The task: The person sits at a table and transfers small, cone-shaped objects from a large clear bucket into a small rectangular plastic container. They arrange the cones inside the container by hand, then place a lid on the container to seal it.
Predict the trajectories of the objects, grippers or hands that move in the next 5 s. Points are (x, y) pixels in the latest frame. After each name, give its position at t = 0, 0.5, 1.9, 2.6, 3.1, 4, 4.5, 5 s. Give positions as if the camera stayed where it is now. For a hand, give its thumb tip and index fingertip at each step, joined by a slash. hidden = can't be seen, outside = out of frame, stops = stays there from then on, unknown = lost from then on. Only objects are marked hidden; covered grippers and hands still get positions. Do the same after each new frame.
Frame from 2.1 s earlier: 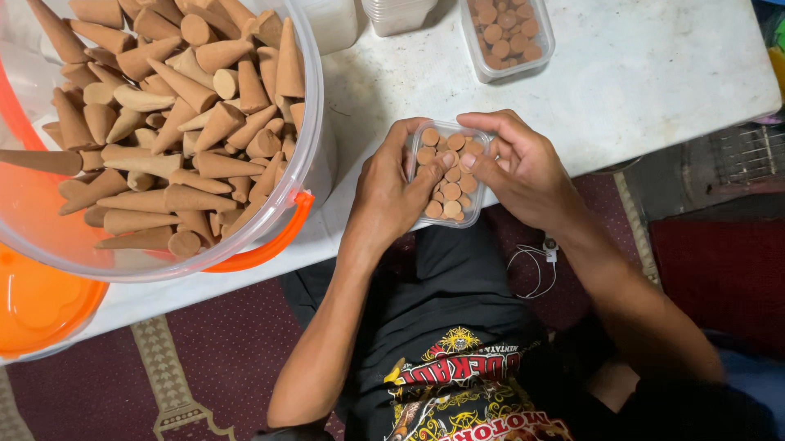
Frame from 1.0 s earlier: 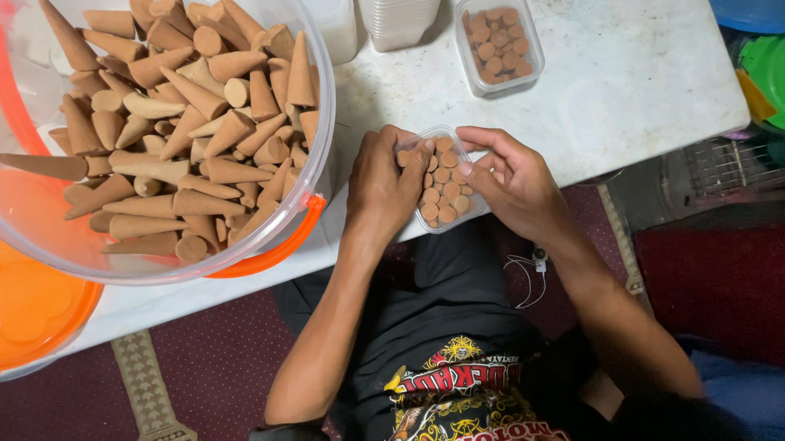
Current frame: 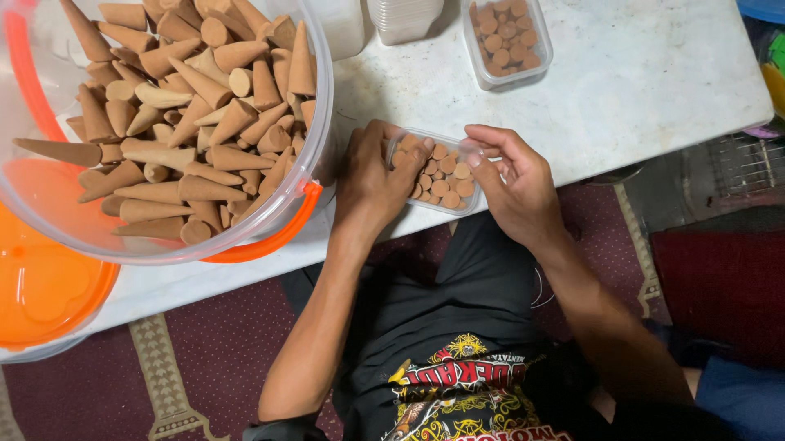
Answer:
small clear plastic container of cones: (433, 172) (410, 170) (419, 163) (414, 164) (417, 161) (446, 157) (447, 152) (423, 141)
left hand: (429, 145)/(400, 142) (397, 146)/(319, 110) (395, 148)/(373, 131) (393, 154)/(384, 142) (387, 136)/(381, 132) (449, 136)/(426, 111) (439, 131)/(430, 119) (416, 144)/(393, 101)
right hand: (472, 157)/(467, 128) (429, 138)/(409, 123) (447, 137)/(452, 113) (445, 140)/(443, 120) (452, 137)/(447, 121) (469, 130)/(455, 122) (470, 135)/(471, 111) (454, 143)/(452, 101)

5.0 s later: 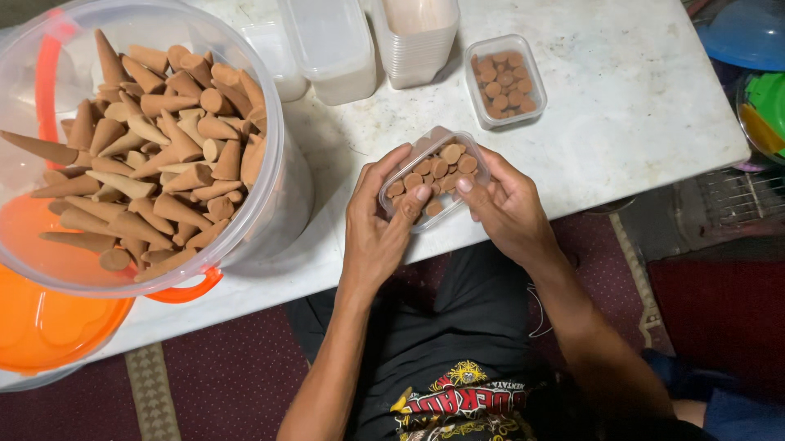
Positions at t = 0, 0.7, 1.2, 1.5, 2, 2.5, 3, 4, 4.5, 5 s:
small clear plastic container of cones: (433, 179) (429, 203) (409, 190) (416, 197) (437, 210) (436, 211) (438, 203) (415, 208) (413, 194) (419, 202)
left hand: (428, 182)/(407, 143) (424, 199)/(401, 142) (404, 191)/(382, 151) (411, 190)/(387, 165) (416, 189)/(417, 151) (417, 196)/(422, 156) (410, 203)/(411, 158) (422, 174)/(414, 143) (415, 233)/(402, 186) (418, 237)/(416, 197)
right hand: (461, 181)/(458, 143) (444, 175)/(439, 144) (437, 201)/(437, 164) (440, 194)/(431, 163) (437, 190)/(433, 162) (437, 195)/(434, 167) (428, 206)/(449, 158) (439, 191)/(427, 169) (449, 200)/(462, 137) (445, 215)/(436, 186)

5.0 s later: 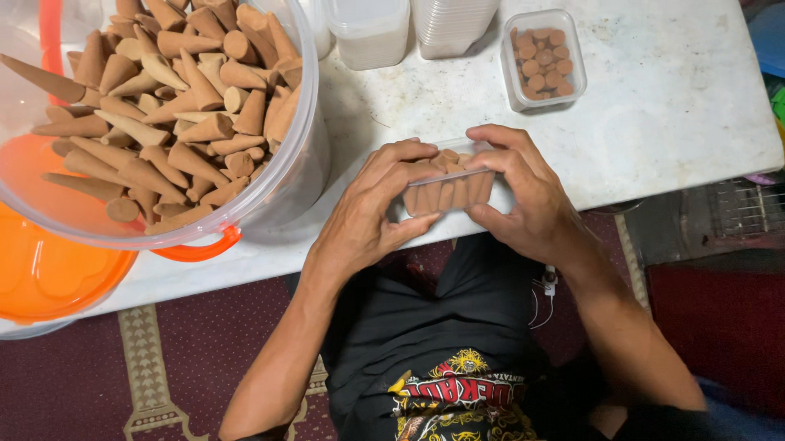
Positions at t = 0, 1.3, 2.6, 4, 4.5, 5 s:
small clear plastic container of cones: (446, 180) (459, 160) (476, 178) (457, 158) (452, 169) (449, 172)
left hand: (442, 216)/(445, 173) (446, 189)/(447, 152) (454, 217)/(457, 164) (434, 194)/(442, 137) (439, 196)/(437, 148) (443, 200)/(428, 161)
right hand: (470, 196)/(466, 164) (461, 202)/(478, 154) (484, 219)/(513, 167) (466, 192)/(472, 151) (454, 203)/(450, 151) (457, 206)/(450, 163)

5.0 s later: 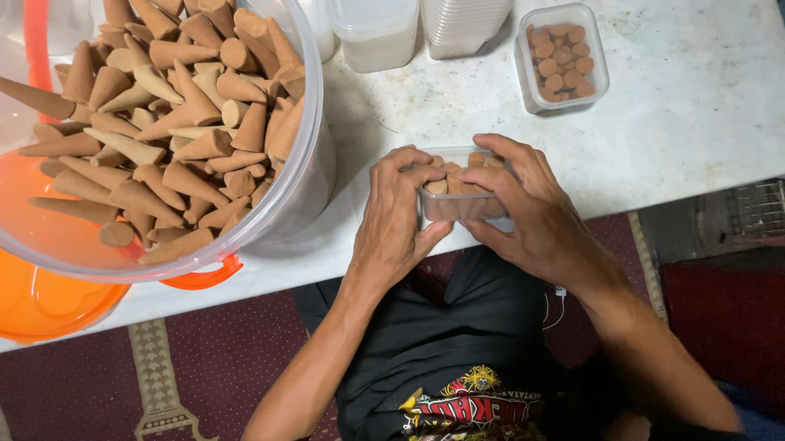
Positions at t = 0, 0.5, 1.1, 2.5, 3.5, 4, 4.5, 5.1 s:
small clear plastic container of cones: (461, 185) (462, 187) (472, 203) (491, 177) (470, 182) stops
clear rectangular plastic lid: (373, 11) (373, 11) (373, 11) (373, 11) (373, 11) (373, 11) outside outside
left hand: (456, 214)/(439, 174) (451, 216)/(441, 191) (483, 263)/(460, 182) (485, 233)/(445, 132) (472, 232)/(468, 194) (402, 95)/(349, 65) (403, 103)/(350, 67) (412, 107)/(361, 65)
right hand: (469, 220)/(463, 176) (472, 218)/(467, 176) (511, 222)/(544, 158) (526, 166)/(521, 123) (504, 180)/(510, 129) (397, 48)/(389, 33) (391, 27)/(385, 27) (407, 13)/(387, 13)

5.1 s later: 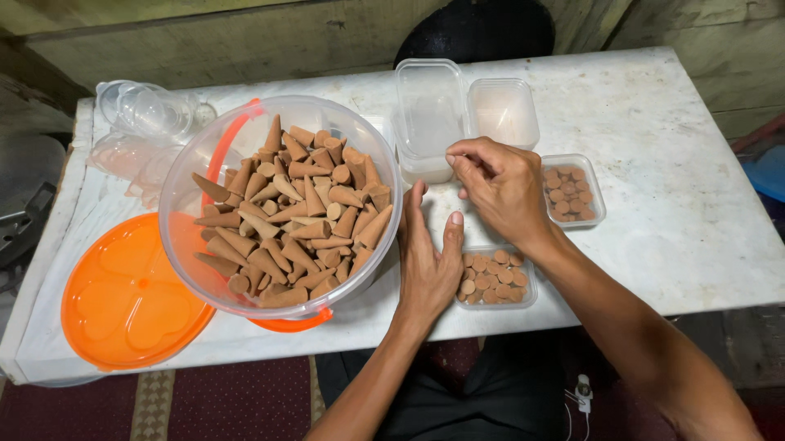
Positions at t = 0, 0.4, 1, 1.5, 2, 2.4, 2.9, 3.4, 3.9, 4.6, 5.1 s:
clear rectangular plastic lid: (432, 108) (439, 106) (508, 257) (498, 274) stops
left hand: (457, 216)/(420, 183) (459, 217)/(420, 182) (476, 246)/(480, 226) (465, 258)/(463, 243) (456, 251)/(459, 244) (474, 247)/(480, 242) (504, 304)/(499, 242) (502, 311)/(498, 243) (502, 312)/(496, 244) (506, 311)/(496, 245) (508, 316)/(489, 234)
right hand: (458, 156)/(446, 155) (466, 156)/(457, 152) (569, 268)/(561, 263) (539, 266)/(530, 245) (536, 262)/(527, 243) (528, 251)/(517, 235) (504, 309)/(506, 254) (531, 262)/(513, 236) (523, 256)/(509, 236) stops

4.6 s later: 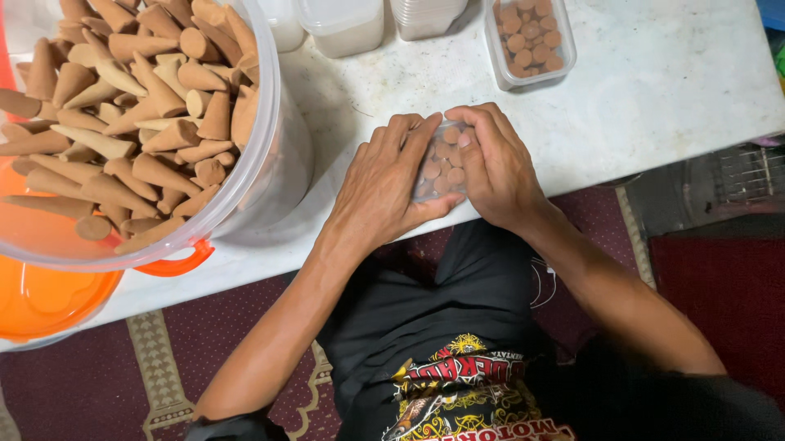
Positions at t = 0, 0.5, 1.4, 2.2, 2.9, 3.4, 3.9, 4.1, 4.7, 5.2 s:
small clear plastic container of cones: (444, 163) (448, 159) (455, 113) (480, 132) (502, 167) (516, 150) (562, 73) (575, 9) (541, 11) (546, 9)
clear rectangular plastic lid: (444, 160) (446, 157) (452, 137) (478, 131) (499, 166) (514, 150) (561, 71) (574, 6) (541, 8) (547, 6)
left hand: (458, 199)/(440, 121) (460, 205)/(430, 107) (421, 154)/(414, 113) (457, 139)/(437, 91) (484, 106)/(506, 85) (489, 86)/(505, 73) (541, 46)/outside outside outside (499, 12)/outside
right hand: (470, 135)/(451, 116) (474, 132)/(453, 108) (485, 153)/(496, 138) (518, 135)/(528, 77) (529, 129)/(503, 105) (554, 114)/(533, 78) (624, 60)/(589, 16) outside outside outside

